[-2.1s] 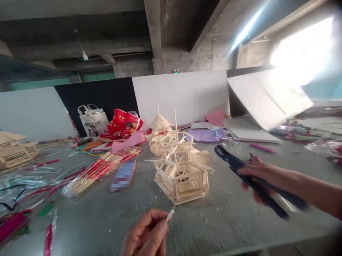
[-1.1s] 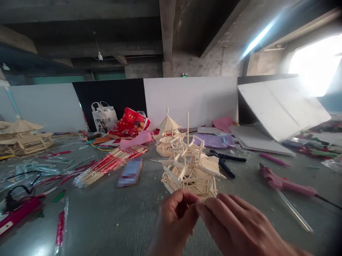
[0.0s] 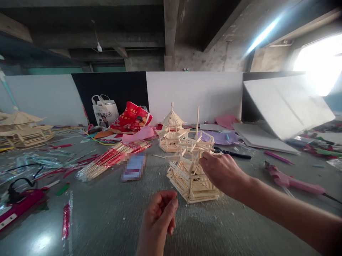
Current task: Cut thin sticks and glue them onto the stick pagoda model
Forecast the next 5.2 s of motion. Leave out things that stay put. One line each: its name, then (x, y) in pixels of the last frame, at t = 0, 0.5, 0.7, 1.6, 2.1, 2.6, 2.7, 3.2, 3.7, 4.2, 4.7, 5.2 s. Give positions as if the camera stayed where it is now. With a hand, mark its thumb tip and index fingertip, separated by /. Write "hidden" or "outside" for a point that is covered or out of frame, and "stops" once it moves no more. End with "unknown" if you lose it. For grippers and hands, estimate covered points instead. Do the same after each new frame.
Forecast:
left hand: (178, 197)/(176, 197) (176, 192)/(175, 192) (186, 180)/(186, 177) (203, 161)/(211, 157) (207, 160)/(205, 166) (208, 161)/(204, 165) (208, 161)/(203, 166) (204, 159)/(200, 164) (204, 160)/(201, 163) (206, 161)/(202, 164) (206, 162)/(202, 166) (202, 160)/(200, 164)
right hand: (209, 165)/(207, 169) (208, 165)/(206, 168) (208, 164)/(206, 167) (221, 168)/(215, 166) (237, 222)/(229, 224) (246, 214)/(240, 219) (247, 215)/(242, 220) (236, 220)/(231, 223) (238, 234)/(234, 242) (245, 246)/(239, 255) (243, 249)/outside (243, 251)/outside

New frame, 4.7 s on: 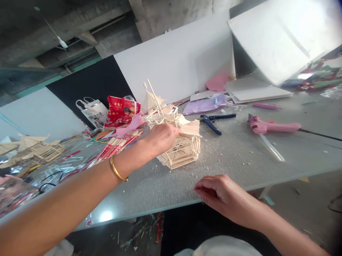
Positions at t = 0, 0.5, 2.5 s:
right hand: (199, 192)/(196, 198) (198, 193)/(197, 199) (213, 190)/(209, 197)

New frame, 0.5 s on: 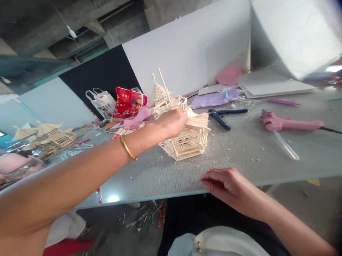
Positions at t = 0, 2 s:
right hand: (204, 183)/(202, 189) (219, 181)/(214, 187)

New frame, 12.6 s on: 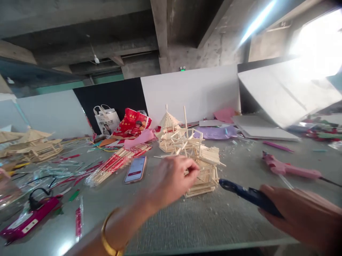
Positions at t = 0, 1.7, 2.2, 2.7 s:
dark blue cutting pliers: (251, 196) (225, 154) stops
left hand: (195, 172)/(198, 177) (195, 154)/(194, 158) stops
right hand: (265, 208)/(270, 209) (221, 158)/(227, 153) (220, 159)/(227, 155) (216, 158)/(228, 154)

